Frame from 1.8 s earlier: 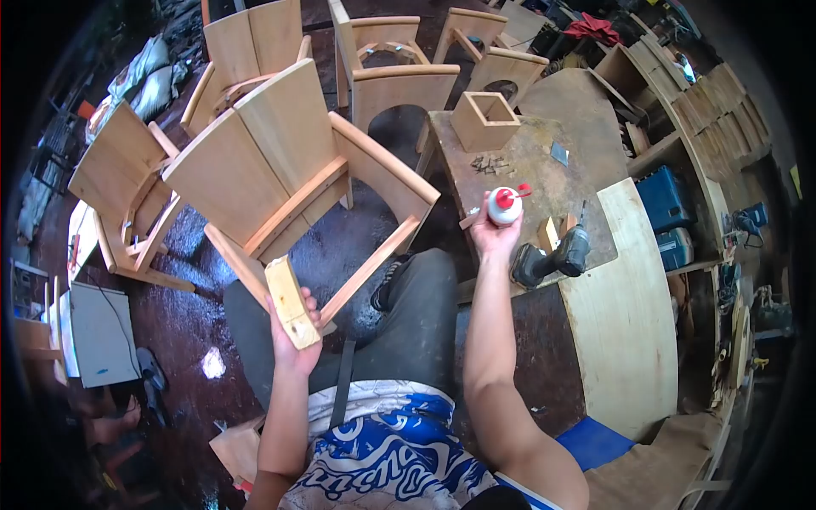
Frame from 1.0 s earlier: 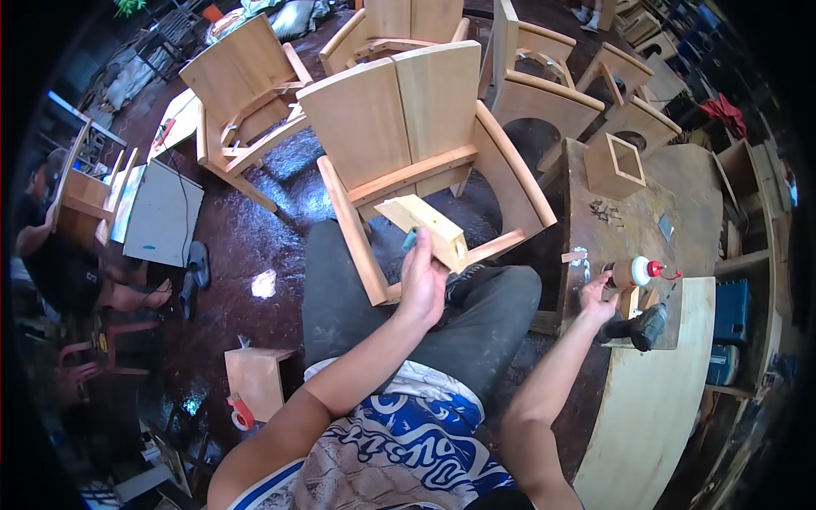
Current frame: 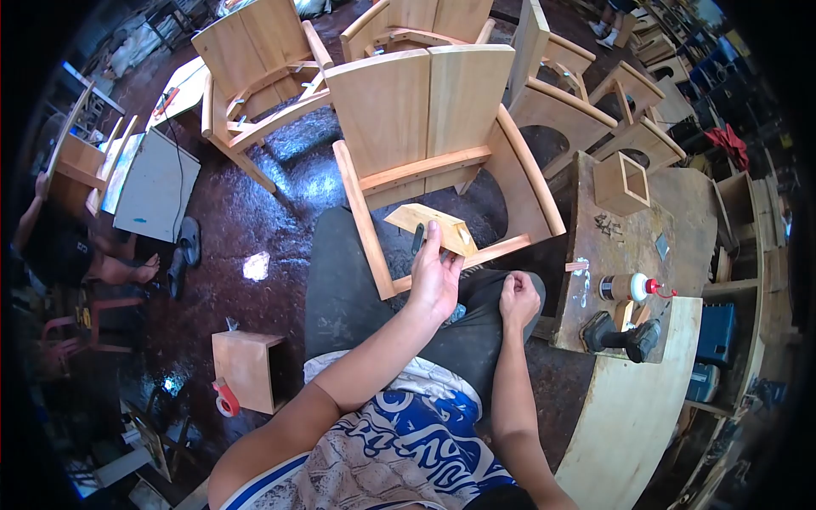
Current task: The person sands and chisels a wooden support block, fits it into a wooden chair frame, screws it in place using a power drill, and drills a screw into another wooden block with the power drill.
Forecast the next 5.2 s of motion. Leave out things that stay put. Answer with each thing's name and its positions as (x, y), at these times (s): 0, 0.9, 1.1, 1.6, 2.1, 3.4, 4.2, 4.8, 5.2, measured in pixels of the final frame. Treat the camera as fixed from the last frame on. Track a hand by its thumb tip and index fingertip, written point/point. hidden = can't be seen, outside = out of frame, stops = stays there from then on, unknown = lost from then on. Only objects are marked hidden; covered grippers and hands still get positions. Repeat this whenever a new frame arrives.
angled wooden support block: (432, 228) (451, 237) (453, 240) (451, 242) (443, 242) (424, 244) (417, 245) (421, 245) (427, 248)
thin wooden glue spreader stick: (576, 266) (576, 266) (576, 266) (576, 266) (576, 266) (583, 276) (461, 282) (457, 299) (463, 306)
small blue lighter: (418, 238) hidden hidden hidden hidden hidden (403, 262) (403, 257) (408, 256)
left hand: (428, 222)/(440, 220) (440, 230)/(453, 226) (439, 231)/(455, 230) (434, 228)/(455, 236) (429, 235)/(448, 236) (414, 238)/(427, 235) (423, 255)/(428, 238) (412, 248)/(430, 239) (417, 250)/(434, 242)
right hand: (512, 277)/(514, 274) (514, 276)/(515, 275) (514, 276)/(515, 275) (514, 276)/(514, 275) (517, 277)/(516, 276) (588, 282)/(588, 281) (466, 306)/(474, 307) (470, 319)/(475, 323) (478, 324)/(482, 328)

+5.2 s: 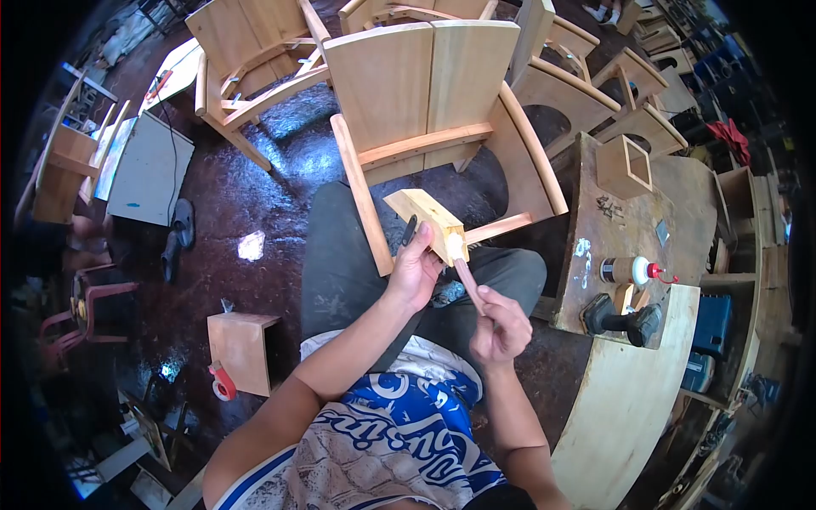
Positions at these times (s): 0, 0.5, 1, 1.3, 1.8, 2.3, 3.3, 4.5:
angled wooden support block: (430, 222) (435, 224) (429, 220) (436, 223) (453, 256) (450, 251) (455, 256) (423, 203)
thin wooden glue spreader stick: (468, 282) (469, 274) (465, 285) (460, 290) (489, 269) (473, 272) (483, 266) (579, 252)
small blue lighter: (409, 231) (416, 231) (409, 226) (415, 228) (433, 270) (425, 266) (435, 274) hidden
left hand: (420, 224)/(437, 216) (422, 224)/(441, 218) (417, 218)/(438, 215) (425, 226)/(443, 221) (464, 287)/(457, 256) (460, 279)/(452, 247) (461, 293)/(459, 263) (434, 227)/(421, 211)
right hand: (483, 301)/(488, 305) (480, 292)/(486, 297) (478, 302)/(483, 307) (472, 309)/(478, 314) (506, 289)/(511, 288) (488, 296)/(486, 295) (502, 294)/(503, 287) (574, 261)/(582, 250)

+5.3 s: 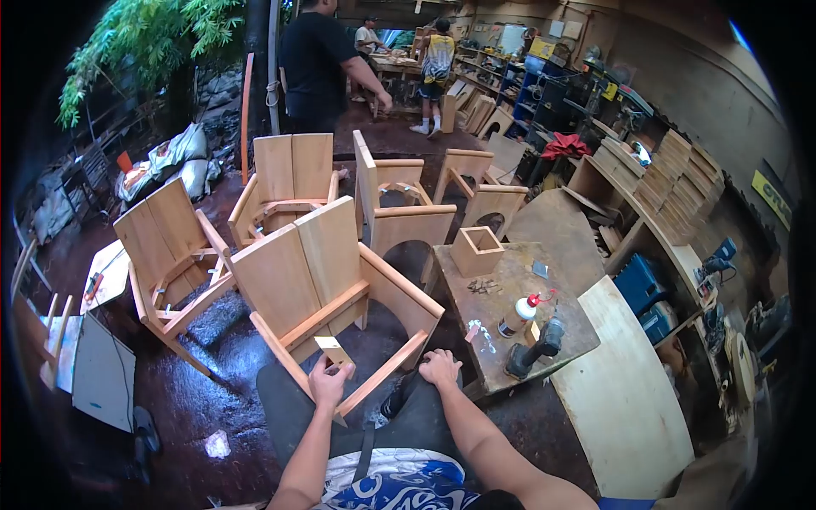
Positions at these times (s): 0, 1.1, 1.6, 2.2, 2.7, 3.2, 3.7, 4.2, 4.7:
angled wooden support block: (335, 354) (345, 358) (348, 359) stops

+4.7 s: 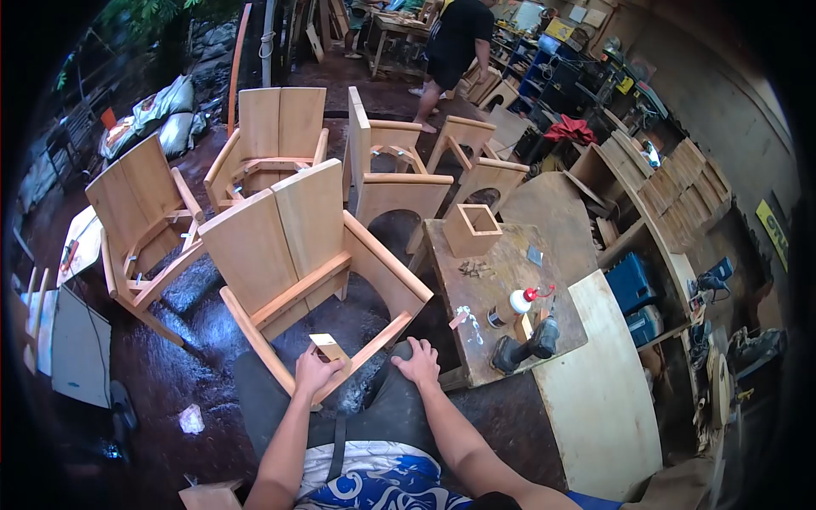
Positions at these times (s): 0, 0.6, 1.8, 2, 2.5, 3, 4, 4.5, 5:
right hand: (396, 360)/(412, 339) (394, 353)/(413, 339) (406, 355)/(415, 346) (415, 340)/(414, 339) unknown

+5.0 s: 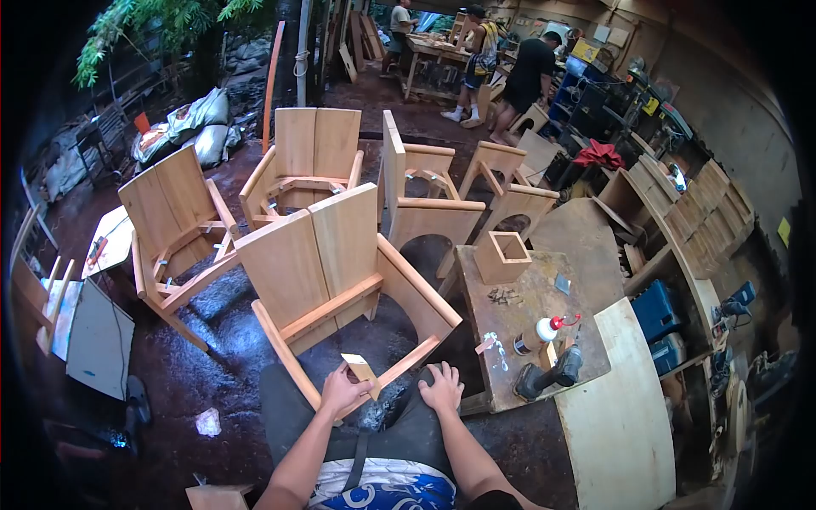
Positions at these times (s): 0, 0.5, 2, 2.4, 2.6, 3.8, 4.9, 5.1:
left hand: (372, 385)/(358, 368) (372, 385)/(358, 367) (358, 379)/(359, 372) (355, 380)/(355, 369) (355, 381)/(354, 371) (364, 375)/(363, 376) stops
right hand: (422, 385)/(431, 367) (422, 384)/(430, 366) (425, 384)/(433, 367) (425, 385)/(434, 369) (426, 384)/(438, 367) (447, 463)/(463, 429) unknown

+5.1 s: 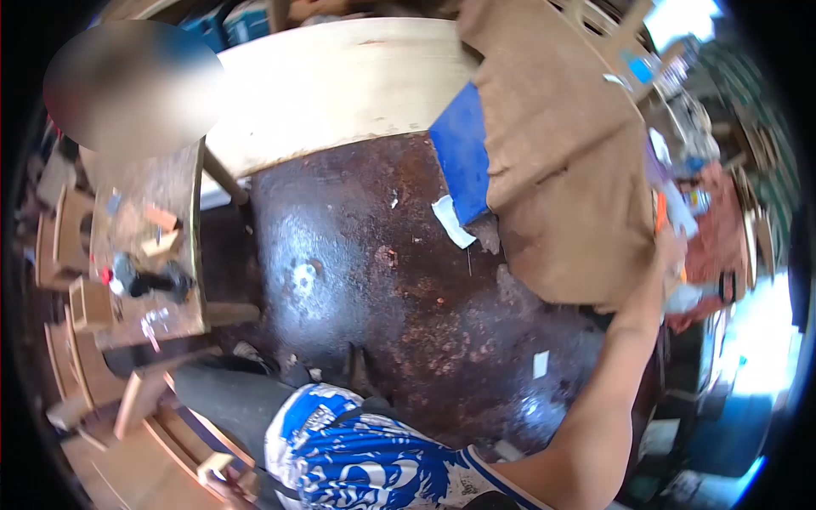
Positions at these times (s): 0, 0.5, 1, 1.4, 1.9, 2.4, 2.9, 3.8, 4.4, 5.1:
angled wooden support block: (216, 468) (216, 468) (216, 467) (213, 468) (179, 432) (190, 356) (196, 349) (188, 338) (199, 338) (170, 362)
orange plastic tool: (660, 212) (613, 195) (514, 170) (375, 156) (216, 290) (231, 322) (221, 329) (237, 318) (211, 320) (305, 230)
left hand: (204, 467)/(207, 459) (210, 471)/(216, 466) (213, 470)/(214, 465) (216, 473)/(211, 465) (176, 442)/(177, 433) (183, 357)/(190, 349) (189, 348)/(196, 343) (197, 354)/(183, 341) (203, 350)/(192, 337) (177, 368)/(156, 362)
right hand: (662, 222)/(671, 224) (565, 211)/(569, 213) (563, 173)/(554, 168) (378, 210)/(341, 184) (213, 326)/(204, 328) (229, 334)/(218, 320) (223, 340)/(207, 326) (236, 334)/(222, 317) (208, 334)/(192, 320) (293, 252)/(283, 230)

